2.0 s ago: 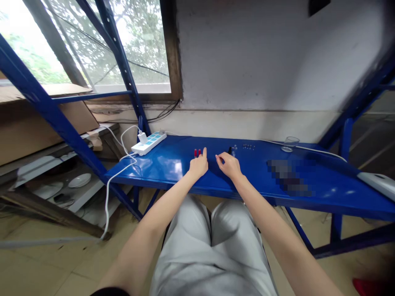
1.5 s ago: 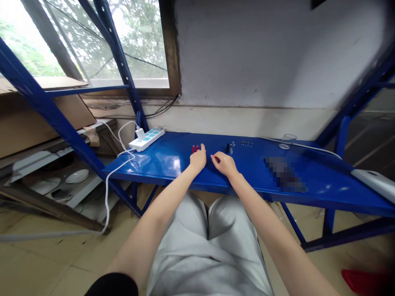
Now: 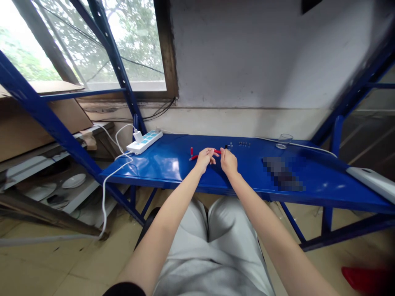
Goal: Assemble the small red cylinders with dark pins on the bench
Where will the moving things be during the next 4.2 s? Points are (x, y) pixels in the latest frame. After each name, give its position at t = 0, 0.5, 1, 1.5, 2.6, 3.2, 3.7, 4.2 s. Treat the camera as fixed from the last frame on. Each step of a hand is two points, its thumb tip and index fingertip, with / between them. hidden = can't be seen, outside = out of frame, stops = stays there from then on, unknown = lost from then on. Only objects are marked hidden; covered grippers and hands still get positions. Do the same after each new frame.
red pen-like cylinder: (217, 152) (211, 150) (213, 154) (213, 157) (226, 152) stops
clear plastic cap: hidden (219, 151) (212, 150) hidden hidden (230, 153) stops
left hand: (215, 148)/(216, 150) (206, 148)/(208, 150) (213, 151)/(213, 154) (211, 152)/(213, 153) (209, 154)/(211, 153) (209, 154)/(210, 154) (210, 158)/(212, 155) (207, 161)/(203, 153)
right hand: (221, 149)/(220, 155) (223, 149)/(221, 156) (217, 152)/(217, 157) (212, 159)/(213, 161) (225, 155)/(226, 156) (231, 157)/(230, 158) stops

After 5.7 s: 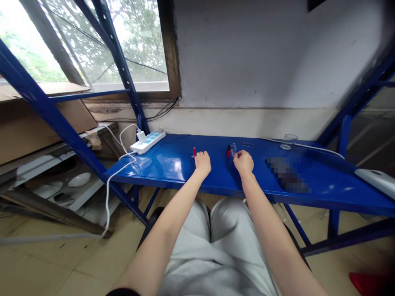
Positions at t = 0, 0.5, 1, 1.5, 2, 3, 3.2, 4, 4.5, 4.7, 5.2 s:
red pen-like cylinder: hidden hidden (208, 151) (215, 154) (217, 153) (210, 151) (214, 154) (219, 157) (229, 154) stops
clear plastic cap: (193, 156) (202, 155) (213, 153) (220, 153) (221, 152) (217, 149) (214, 150) hidden hidden hidden hidden
left hand: (205, 160)/(206, 156) (204, 157)/(208, 157) (205, 149)/(205, 147) (213, 152)/(213, 151) (217, 153)/(217, 152) (209, 148)/(209, 151) (213, 150)/(212, 151) (213, 153)/(213, 155) stops
right hand: (237, 154)/(237, 155) (239, 151)/(238, 152) (222, 153)/(222, 153) (220, 153)/(221, 156) (221, 152)/(221, 156) (220, 154)/(219, 153) (218, 155)/(216, 154) (218, 160)/(220, 161) (229, 159)/(231, 161) stops

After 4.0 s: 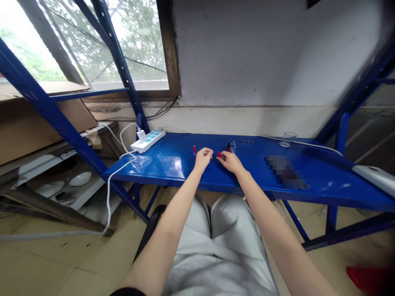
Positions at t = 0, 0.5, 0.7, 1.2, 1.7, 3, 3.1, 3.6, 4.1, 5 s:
red pen-like cylinder: (194, 150) (194, 150) (194, 150) (194, 150) (194, 150) (194, 150) (194, 150) hidden hidden (213, 155)
red pen-like cylinder: (219, 155) (229, 152) stops
clear plastic cap: (194, 154) (194, 154) (194, 154) (194, 154) (194, 154) (194, 154) hidden hidden hidden (217, 156)
left hand: (213, 151)/(213, 153) (212, 152)/(213, 155) (212, 152)/(213, 156) (212, 152)/(213, 156) (212, 152)/(213, 155) (181, 139)/(181, 138) (193, 141)/(189, 136) (196, 149)/(197, 148) (206, 150)/(206, 152) (213, 151)/(214, 154)
right hand: (218, 158)/(220, 159) (229, 157)/(231, 158) (229, 157)/(230, 159) (228, 156)/(230, 159) (233, 157)/(235, 159) (234, 157)/(237, 154) (234, 157)/(238, 152) (240, 152)/(242, 149) (243, 148)/(243, 147) (217, 156)/(217, 158)

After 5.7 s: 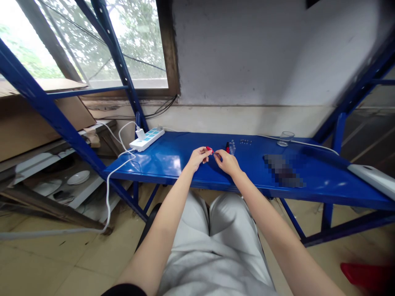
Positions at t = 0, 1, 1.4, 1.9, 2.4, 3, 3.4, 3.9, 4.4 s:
red pen-like cylinder: (209, 150) (227, 154) (227, 155) (227, 155) (224, 157) (198, 145) (201, 148) stops
clear plastic cap: (214, 153) (231, 157) (231, 157) (232, 158) (240, 150) (215, 146) (207, 151) stops
left hand: (212, 151)/(211, 151) (229, 157)/(226, 158) (228, 159)/(226, 161) (225, 157)/(229, 153) (223, 157)/(224, 156) (195, 146)/(195, 146) (196, 150)/(197, 149) (196, 150)/(197, 149) (200, 149)/(203, 146)
right hand: (216, 156)/(214, 154) (231, 158)/(232, 160) (232, 159)/(232, 160) (232, 159)/(232, 160) (234, 155)/(234, 156) (217, 152)/(218, 152) (210, 156)/(211, 155) stops

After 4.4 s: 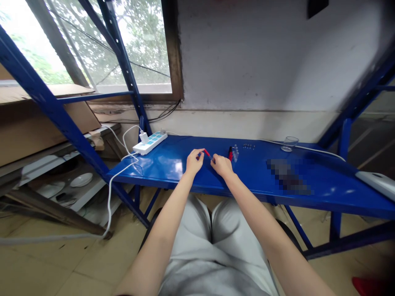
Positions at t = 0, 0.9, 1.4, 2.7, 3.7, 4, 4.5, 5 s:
red pen-like cylinder: (207, 153) (211, 154) (207, 156) (195, 151) stops
red pen-like cylinder: (230, 156) (230, 156) (230, 156) (230, 156) (230, 156) (230, 156) (224, 161) (223, 161)
clear plastic cap: (210, 158) hidden hidden (195, 156) stops
left hand: (203, 154)/(206, 151) (207, 159)/(212, 158) (210, 157)/(209, 156) (198, 156)/(195, 158) (229, 162)/(233, 152) (232, 160)/(231, 157) (221, 162)/(220, 161) (220, 162)/(221, 161)
right hand: (213, 161)/(213, 160) (212, 159)/(213, 159) (210, 160)/(210, 160) (245, 154)/(243, 152) (238, 162)/(238, 162) stops

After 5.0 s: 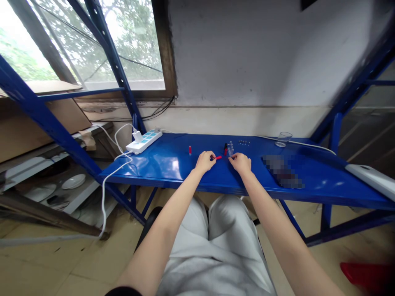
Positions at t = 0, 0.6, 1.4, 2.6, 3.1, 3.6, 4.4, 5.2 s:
red pen-like cylinder: (218, 158) (215, 158) (217, 154) (220, 156) (217, 153) (197, 150) stops
clear plastic cap: (230, 156) (231, 156) (224, 155) (223, 157) (209, 156) (196, 154) stops
left hand: (215, 159)/(216, 159) (212, 158)/(214, 156) (212, 155)/(214, 153) (217, 156)/(218, 155) (215, 150)/(216, 150) (195, 147)/(197, 149) stops
right hand: (231, 158)/(231, 158) (231, 158)/(231, 158) (227, 159)/(227, 160) (224, 158)/(223, 158) (220, 158)/(220, 157) (220, 158)/(221, 160) stops

